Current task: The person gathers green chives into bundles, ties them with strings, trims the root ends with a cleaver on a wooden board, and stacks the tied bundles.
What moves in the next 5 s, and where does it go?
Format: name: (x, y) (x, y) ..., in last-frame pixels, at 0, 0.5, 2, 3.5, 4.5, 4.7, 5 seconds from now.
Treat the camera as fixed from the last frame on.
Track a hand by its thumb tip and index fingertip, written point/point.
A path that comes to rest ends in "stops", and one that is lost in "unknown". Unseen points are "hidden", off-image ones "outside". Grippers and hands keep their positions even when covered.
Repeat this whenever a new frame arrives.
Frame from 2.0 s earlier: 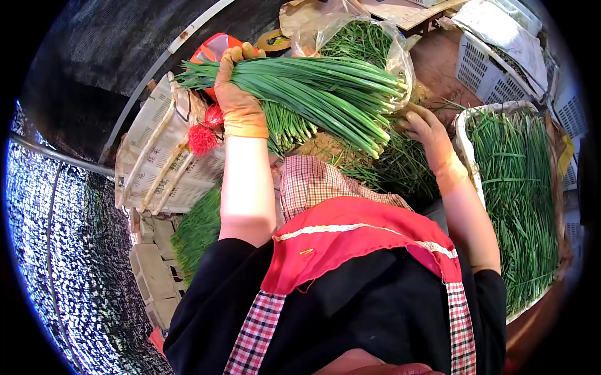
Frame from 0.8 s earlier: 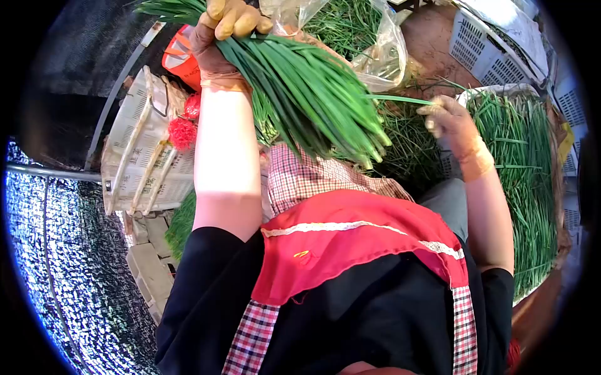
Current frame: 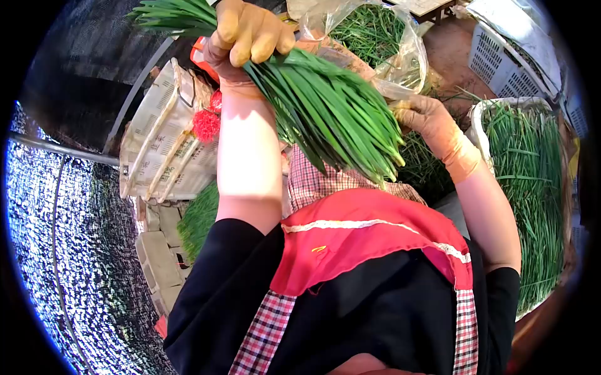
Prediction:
bunch of long green chives: (315, 98) (332, 98) (317, 163) (328, 174) (321, 169) stops
left hand: (221, 34)/(211, 50) (259, 6)/(260, 32) (298, 218)/(302, 209) (298, 213)/(301, 201) (297, 205)/(297, 194) stops
right hand: (395, 113)/(386, 108) (400, 109)/(389, 104) (408, 127)/(405, 121) (362, 172)/(359, 159) (375, 185)/(367, 175) (389, 171)/(384, 168) (417, 162)/(417, 140)

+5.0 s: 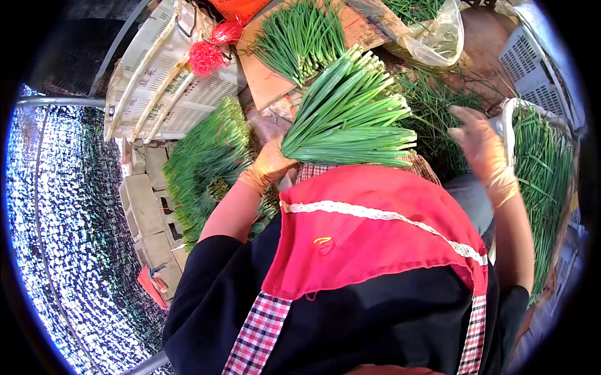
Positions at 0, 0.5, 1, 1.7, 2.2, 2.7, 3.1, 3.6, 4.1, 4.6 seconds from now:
right hand: (454, 138)/(456, 114) (422, 141)/(429, 139) (415, 142)/(416, 130) (385, 119)/(382, 96) (468, 120)/(471, 111) (406, 105)/(398, 108) (414, 104)/(406, 111) (407, 119)/(400, 114) (463, 112)/(464, 118) (469, 118)/(472, 119)

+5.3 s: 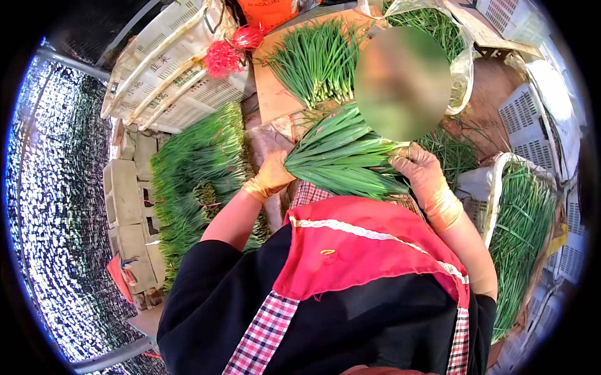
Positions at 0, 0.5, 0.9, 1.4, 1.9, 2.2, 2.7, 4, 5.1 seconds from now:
bunch of long green chives: (340, 155) (346, 154) (345, 158) (350, 160) (352, 170) (353, 172) (355, 168) (350, 165) (350, 155)
left hand: (304, 168)/(301, 164) (304, 173)/(306, 164) (306, 174)/(304, 163) (303, 171)/(294, 163) (302, 168)/(301, 161) (297, 166)/(304, 152) (300, 165)/(307, 149) (303, 170)/(302, 157) (308, 171)/(311, 163)
right hand: (391, 165)/(387, 149) (445, 182)/(455, 160) (437, 150)/(431, 146) (433, 158)/(429, 156) (473, 145)/(476, 140) (392, 160)/(386, 146) (459, 166)/(464, 159) (410, 186)/(408, 182) (436, 143)/(432, 135)

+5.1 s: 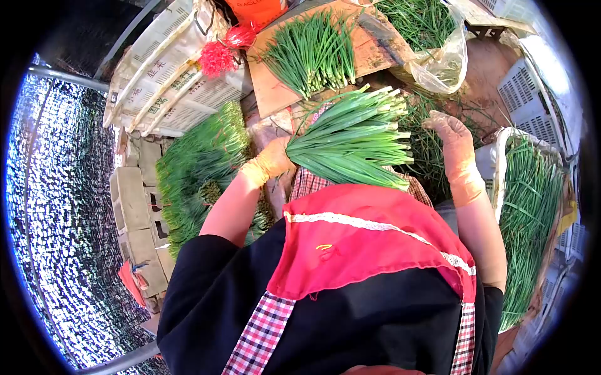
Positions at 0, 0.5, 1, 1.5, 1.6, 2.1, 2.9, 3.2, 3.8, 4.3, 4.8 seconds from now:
bunch of long green chives: (347, 139) (347, 140) (348, 137) (348, 136) (348, 136) (350, 136) (347, 141) (343, 135) (349, 146) (348, 144) (394, 128)
left hand: (307, 158)/(309, 150) (306, 161)/(310, 148) (308, 161)/(312, 148) (305, 160)/(310, 149) (305, 159)/(311, 148) (303, 162)/(308, 150) (294, 163)/(299, 151) (292, 173)/(297, 168) (292, 200)/(302, 195) (301, 204)/(314, 196) (344, 171)/(353, 172)
right hand: (432, 118)/(427, 110) (390, 124)/(388, 107) (417, 117)/(416, 107) (397, 120)/(391, 114) (399, 115)/(391, 112) (407, 123)/(406, 109) (479, 131)/(477, 129) (417, 178)/(418, 147) (443, 119)/(414, 120) (425, 120)/(424, 111) (366, 133)/(346, 92)

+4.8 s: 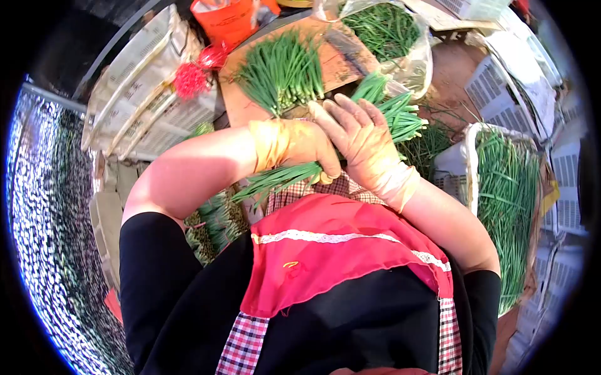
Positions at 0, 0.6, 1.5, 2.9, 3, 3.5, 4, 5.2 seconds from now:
bunch of long green chives: (362, 136) (425, 99) (394, 126) (440, 103) (440, 103) (446, 74) (368, 38) (282, 73)
left hand: (318, 181)/(326, 181) (420, 70)/(442, 75) (392, 143)/(398, 124) (425, 57)/(449, 63) (434, 82)/(443, 69) (419, 175)/(435, 108) (365, 77)/(327, 41) (299, 76)/(267, 60)
right hand: (335, 143)/(314, 106) (432, 57)/(416, 32) (418, 156)/(403, 147) (443, 135)/(421, 121) (443, 135)/(420, 119) (408, 150)/(410, 123) (368, 68)/(362, 69) (312, 53)/(315, 55)

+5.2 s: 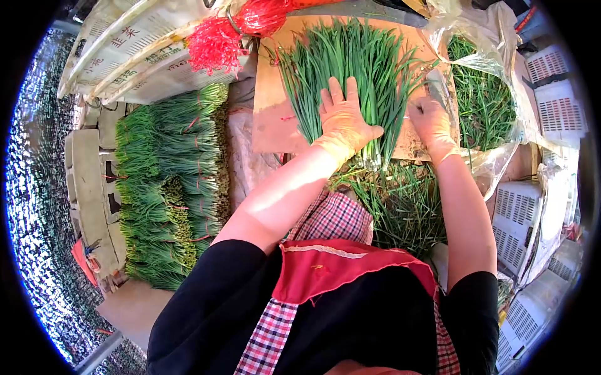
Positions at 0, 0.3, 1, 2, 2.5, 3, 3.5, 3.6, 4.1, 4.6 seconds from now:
red tying string: (287, 118) (287, 118) (288, 118) (289, 119) (294, 96) (318, 112) (325, 96) (322, 99) (318, 106) (322, 108)
left hand: (378, 133)/(347, 77) (377, 133)/(347, 78) (375, 137)/(349, 79) (362, 118)/(335, 74) (293, 116)/(294, 89) (304, 121)/(302, 115) (322, 114)/(317, 107) (319, 113)/(316, 110) (311, 114)/(293, 88) (315, 110)/(314, 99)
right hand: (409, 107)/(410, 107) (428, 122)/(427, 120) (399, 133)/(391, 126) (353, 115)/(350, 113) (346, 114)/(336, 100) (346, 111)/(338, 99) (327, 114)/(320, 99) (323, 115)/(314, 101) (320, 113)/(316, 104) (320, 112)/(319, 104)

